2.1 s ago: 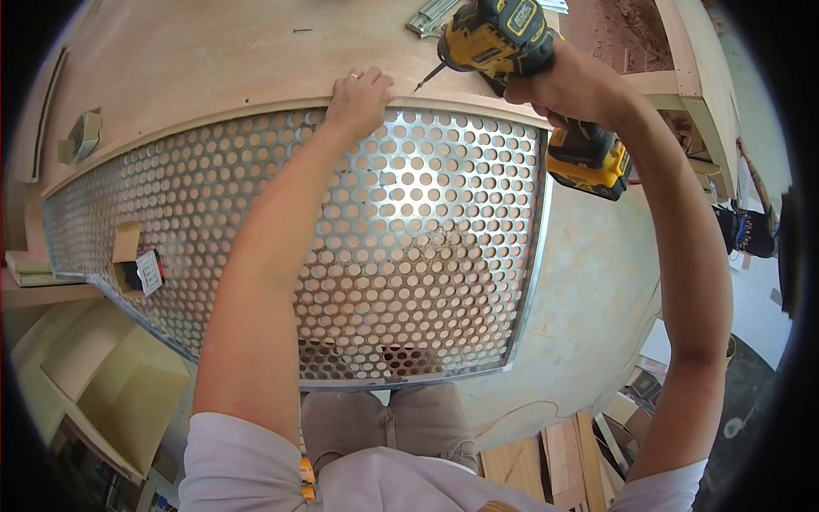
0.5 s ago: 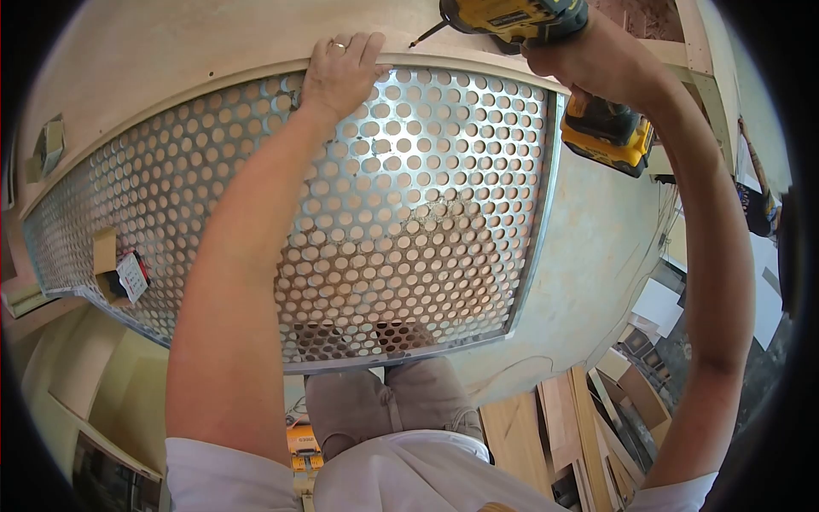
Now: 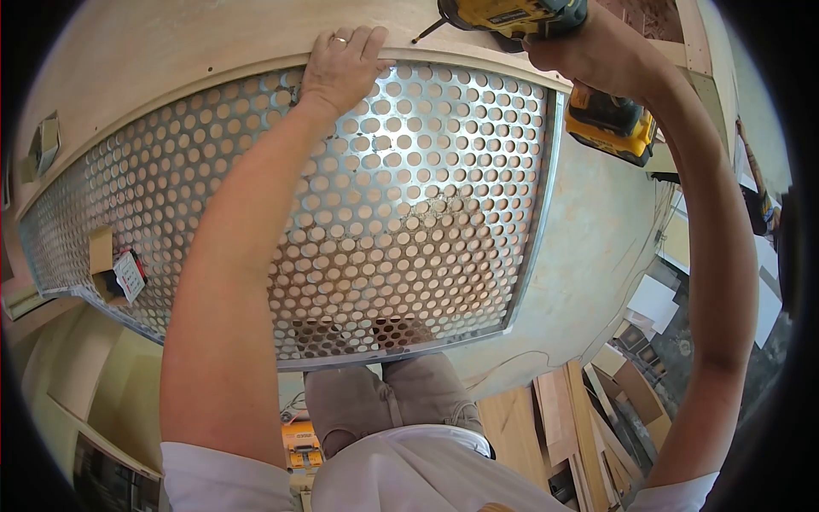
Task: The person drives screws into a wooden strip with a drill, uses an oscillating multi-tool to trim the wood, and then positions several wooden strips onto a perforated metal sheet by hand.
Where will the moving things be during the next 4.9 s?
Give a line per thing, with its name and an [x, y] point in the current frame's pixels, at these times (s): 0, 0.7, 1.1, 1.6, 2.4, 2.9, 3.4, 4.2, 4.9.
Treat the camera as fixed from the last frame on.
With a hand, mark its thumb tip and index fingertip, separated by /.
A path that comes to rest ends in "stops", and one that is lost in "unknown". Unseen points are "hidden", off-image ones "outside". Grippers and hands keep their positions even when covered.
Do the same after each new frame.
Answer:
yellow and black cordless drill: [561, 49] [550, 43] [547, 43] [567, 111] [505, 251] [527, 230] outside outside outside
left hand: [387, 58]/[380, 32] [386, 60]/[380, 33] [389, 45]/[379, 36] [388, 48]/[374, 34] [324, 188]/[297, 149] [258, 247]/[217, 234] [253, 249]/[214, 234] [255, 261]/[217, 240] [284, 431]/[277, 421]
right hand: [542, 56]/[504, 16] [533, 55]/[490, 15] [536, 55]/[506, 24] [548, 124]/[552, 99] [490, 245]/[490, 233] [502, 234]/[510, 221] outside [369, 474]/[363, 465] outside

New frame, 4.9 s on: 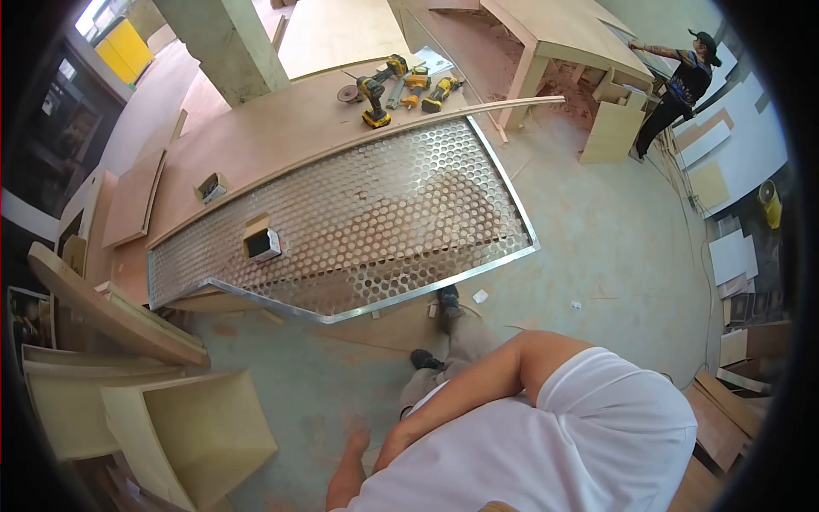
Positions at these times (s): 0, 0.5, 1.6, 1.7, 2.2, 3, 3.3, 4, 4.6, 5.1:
yellow and black oscillating multi-tool: [442, 92] [442, 92] [458, 83] [478, 92] [510, 139] [500, 139] stops
left hand: [370, 429]/[365, 423] [394, 348]/[392, 350] [456, 95]/[445, 85] [484, 103]/[470, 100] [467, 112]/[459, 107] [457, 109]/[451, 110] stops
right hand: [395, 482]/[396, 486] [435, 443]/[435, 449] [533, 135]/[532, 138] [518, 115]/[514, 117] [508, 143]/[514, 145] [498, 144]/[507, 142] stops

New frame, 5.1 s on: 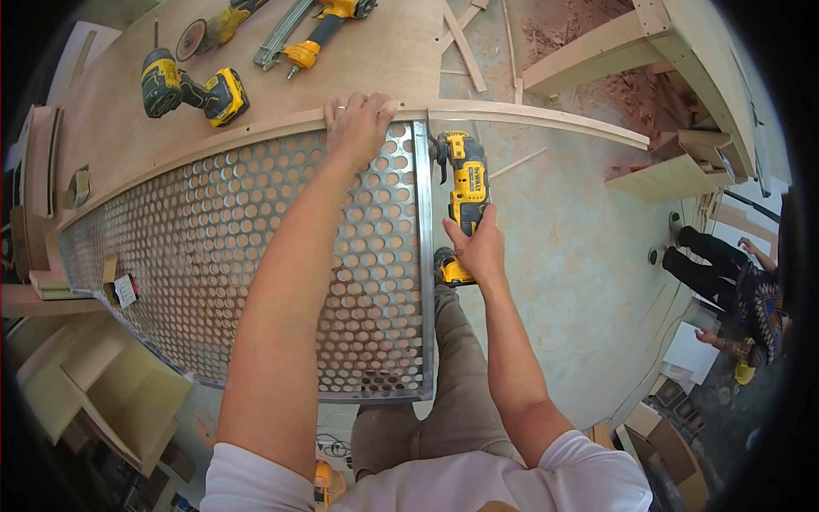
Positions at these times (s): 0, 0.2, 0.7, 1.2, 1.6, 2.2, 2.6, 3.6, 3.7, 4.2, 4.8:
yellow and black oscillating multi-tool: [466, 201] [467, 199] [474, 199] [482, 196] [484, 192] [475, 212] [479, 201] [530, 396] [525, 418] [417, 444] [196, 403]
short wooden strip offcut: [546, 118] [546, 118] [546, 118] [543, 117] [542, 114] [534, 102] [295, 91] [267, 382] [261, 399] [236, 456] [181, 425]
left hand: [391, 108]/[384, 100] [392, 107]/[385, 99] [516, 132]/[503, 91] [513, 125]/[495, 107] [514, 123]/[494, 104] [493, 129]/[473, 117] [307, 236]/[294, 231] [294, 451]/[289, 451] [295, 461]/[292, 462] [278, 496]/[281, 497] [205, 472]/[209, 472]
right hand: [447, 221]/[478, 216] [449, 219]/[480, 215] [452, 218]/[481, 213] [458, 214]/[487, 206] [458, 212]/[487, 204] [456, 237]/[483, 229] [462, 230]/[488, 219] [520, 394]/[527, 395] [518, 414]/[526, 414] [407, 438]/[435, 424] [198, 403]/[223, 395]

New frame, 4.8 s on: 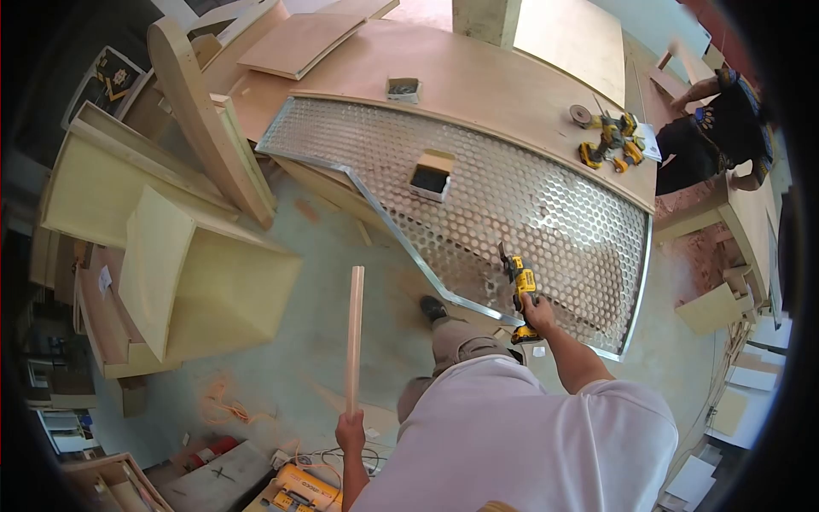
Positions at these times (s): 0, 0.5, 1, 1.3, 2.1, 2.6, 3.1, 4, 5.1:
yellow and black oscillating multi-tool: [523, 292] [439, 258] [383, 240] [407, 122] [455, 92] stops
short wooden strip offcut: [354, 346] [290, 265] [275, 202] [292, 178] [300, 159] [320, 136] [320, 121] [324, 137] [320, 150]
left hand: [361, 411]/[353, 415] [270, 322]/[269, 331] [246, 248]/[247, 258] [253, 214]/[251, 222] [256, 179]/[252, 187] [271, 154]/[269, 159] [275, 131]/[278, 135] [280, 141]/[280, 145] [275, 155]/[274, 159]
right hand: [524, 293]/[534, 301] [434, 257]/[454, 272] [379, 235]/[390, 256] [404, 117]/[405, 136] [444, 93]/[448, 101] [347, 184]/[356, 188] [377, 179]/[375, 189] [320, 206]/[318, 215] [310, 211]/[309, 222]

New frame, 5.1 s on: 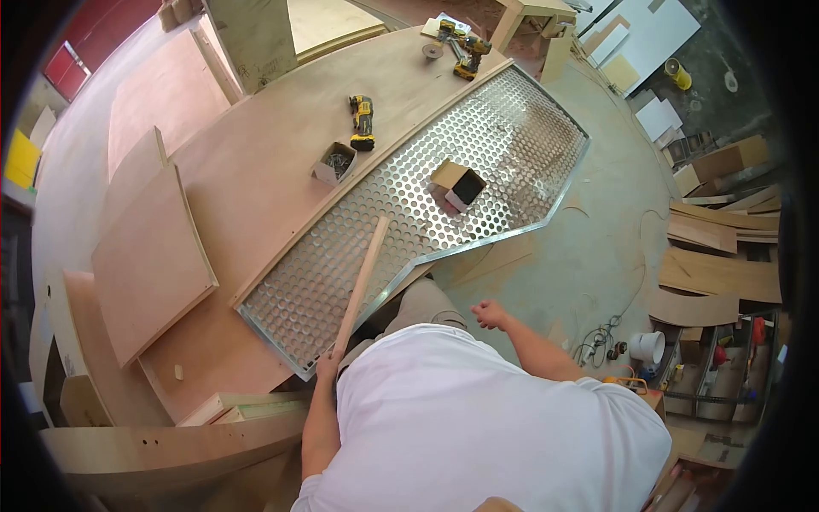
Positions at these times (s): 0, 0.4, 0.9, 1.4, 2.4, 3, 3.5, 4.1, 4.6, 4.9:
right hand: [470, 308]/[475, 314] [458, 300]/[463, 306] [464, 306]/[469, 312] [459, 306]/[464, 312] [460, 302]/[465, 307] [460, 303]/[464, 308] [457, 304]/[463, 310] [455, 300]/[459, 305] stops

